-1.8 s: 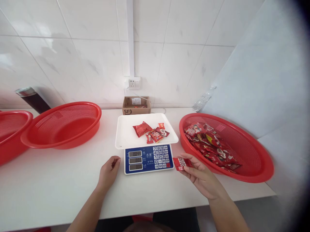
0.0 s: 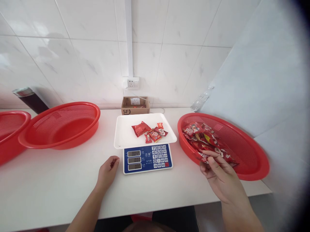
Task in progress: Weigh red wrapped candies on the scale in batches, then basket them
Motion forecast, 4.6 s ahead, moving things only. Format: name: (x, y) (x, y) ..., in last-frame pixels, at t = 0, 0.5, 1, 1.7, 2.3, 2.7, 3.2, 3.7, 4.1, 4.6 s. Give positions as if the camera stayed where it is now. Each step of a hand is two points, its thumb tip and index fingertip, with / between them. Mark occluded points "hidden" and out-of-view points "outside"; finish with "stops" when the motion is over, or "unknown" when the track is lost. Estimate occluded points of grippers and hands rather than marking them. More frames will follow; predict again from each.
red candy packet with white lettering: (204, 157) (203, 153) (201, 151) (203, 153) (212, 148) (209, 148) hidden hidden hidden hidden
large plain red packet: (140, 129) (140, 129) (140, 129) (140, 129) (140, 129) (140, 129) (142, 128) (117, 112) (82, 138) (82, 138)
bunch of small red and orange candies: (156, 134) (156, 134) (156, 134) (156, 134) (156, 134) (156, 134) (156, 134) (156, 134) (159, 133) (158, 126)
left hand: (119, 160)/(119, 160) (119, 160)/(119, 160) (119, 160)/(119, 160) (119, 160)/(119, 161) (101, 146)/(98, 139) (90, 138)/(86, 136) (135, 135)/(135, 127) (117, 118)/(116, 110) (159, 135)/(157, 125) (163, 131)/(160, 131)
right hand: (209, 156)/(204, 152) (209, 155)/(209, 152) (205, 154)/(205, 149) (207, 155)/(208, 149) (228, 132)/(221, 131) (203, 147)/(201, 139) (180, 159)/(178, 157) stops

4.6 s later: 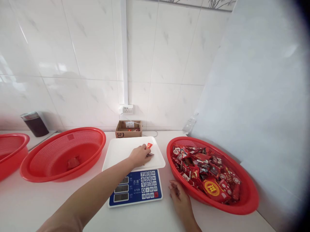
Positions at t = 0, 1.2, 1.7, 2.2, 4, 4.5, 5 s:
bunch of small red and orange candies: (148, 150) hidden (85, 156) (85, 156) (85, 156) hidden hidden
large red packet with gold emblem: (212, 188) (212, 188) (212, 186) (197, 162) (135, 157) stops
right hand: (170, 185)/(169, 183) (172, 191)/(167, 188) (203, 174)/(201, 167) (196, 163)/(191, 154) unknown

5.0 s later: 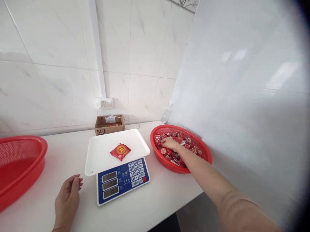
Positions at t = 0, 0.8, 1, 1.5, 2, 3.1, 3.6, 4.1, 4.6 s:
dark red candy with white design: hidden hidden hidden (148, 134) (135, 148) stops
small red candy with white circle: hidden hidden hidden (155, 141) (131, 138) (127, 138) stops
right hand: (161, 148)/(161, 147) (158, 153)/(159, 149) (160, 150)/(160, 150) (151, 135)/(150, 135) (131, 132)/(129, 132) (132, 142)/(128, 133) (165, 148)/(163, 147) (160, 155)/(157, 152) (159, 153)/(159, 151)

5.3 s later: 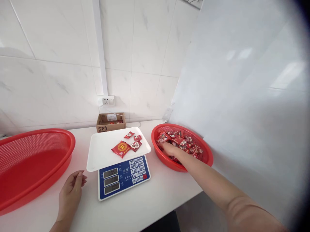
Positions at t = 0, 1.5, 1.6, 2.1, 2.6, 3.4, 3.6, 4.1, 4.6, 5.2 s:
pinkish red and white candy: hidden (150, 133) (146, 134) (127, 140) (129, 143) stops
left hand: (81, 173)/(83, 173) (81, 173)/(83, 173) (80, 174)/(83, 173) (80, 173)/(83, 173) (81, 173)/(84, 173) (88, 173)/(88, 168) (82, 180)/(82, 177) (74, 184)/(74, 182) stops
right hand: (160, 153)/(157, 148) (152, 133)/(151, 127) (148, 134)/(146, 129) (131, 140)/(129, 130) (161, 156)/(160, 151) (143, 151)/(141, 149) (138, 147)/(138, 142) (137, 150)/(135, 145) (142, 146)/(135, 143) (141, 144)/(138, 144)

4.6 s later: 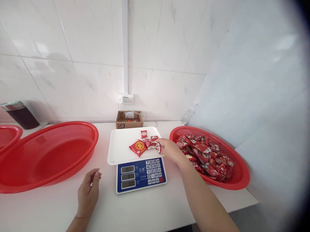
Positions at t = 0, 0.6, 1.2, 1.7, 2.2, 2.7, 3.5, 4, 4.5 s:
dark red candy with white design: (158, 148) (158, 147) (164, 141) (162, 141) (162, 142) (162, 142) (167, 142) (179, 144) hidden
right hand: (161, 147)/(153, 143) (159, 145)/(155, 144) (165, 143)/(161, 136) (162, 142)/(159, 136) (161, 142)/(157, 136) (162, 141)/(157, 136) (163, 141)/(162, 141) (180, 141)/(177, 138) (152, 148)/(148, 140)

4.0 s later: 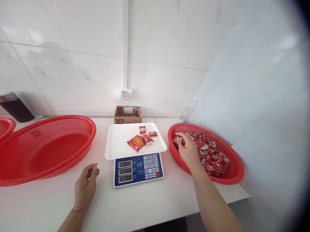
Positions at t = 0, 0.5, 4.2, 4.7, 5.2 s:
dark red candy with white label: hidden hidden hidden (198, 146) (174, 132)
right hand: (179, 137)/(175, 134) (150, 143)/(147, 135) (192, 133)/(189, 135) (198, 152)/(197, 147) (179, 130)/(177, 132)

